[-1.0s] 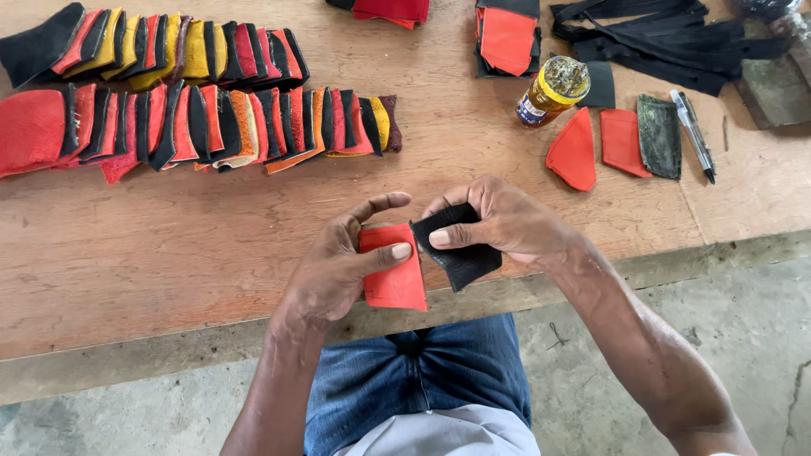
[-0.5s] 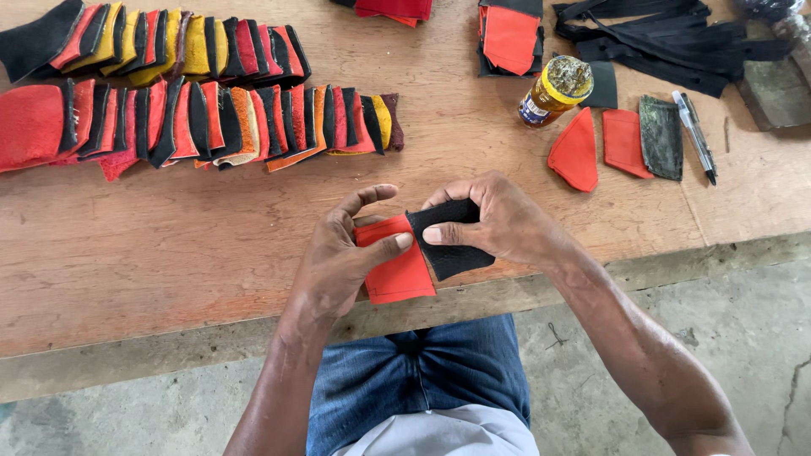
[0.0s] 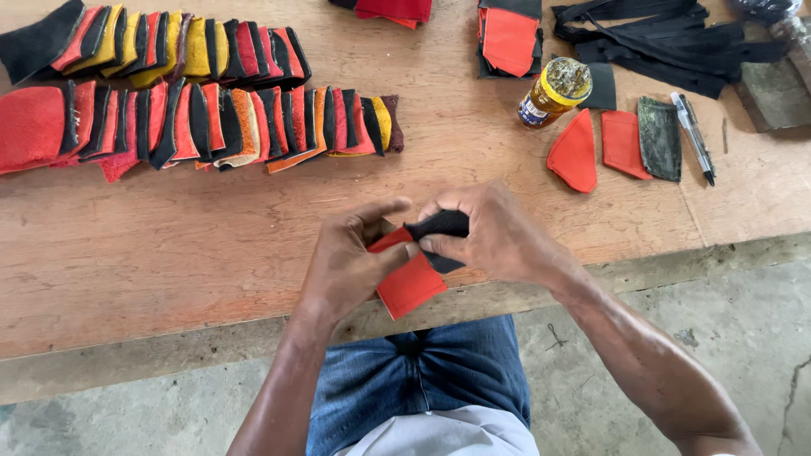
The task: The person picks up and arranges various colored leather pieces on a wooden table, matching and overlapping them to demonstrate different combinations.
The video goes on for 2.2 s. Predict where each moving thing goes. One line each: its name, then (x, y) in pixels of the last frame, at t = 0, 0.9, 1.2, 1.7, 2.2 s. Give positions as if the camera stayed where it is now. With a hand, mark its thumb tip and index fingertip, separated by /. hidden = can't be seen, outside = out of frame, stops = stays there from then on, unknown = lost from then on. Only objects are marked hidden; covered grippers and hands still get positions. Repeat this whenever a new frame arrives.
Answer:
red leather piece: (405, 275) (485, 231) (480, 227) (480, 211) (475, 212)
black leather piece: (440, 239) (414, 226) (413, 228) (404, 215) (405, 214)
left hand: (413, 252)/(409, 208) (420, 245)/(423, 212) (440, 242)/(442, 217) (436, 234)/(414, 199) (442, 229)/(417, 188)
right hand: (426, 248)/(421, 221) (467, 234)/(451, 196) (454, 252)/(450, 192) (456, 231)/(459, 186) (451, 229)/(456, 179)

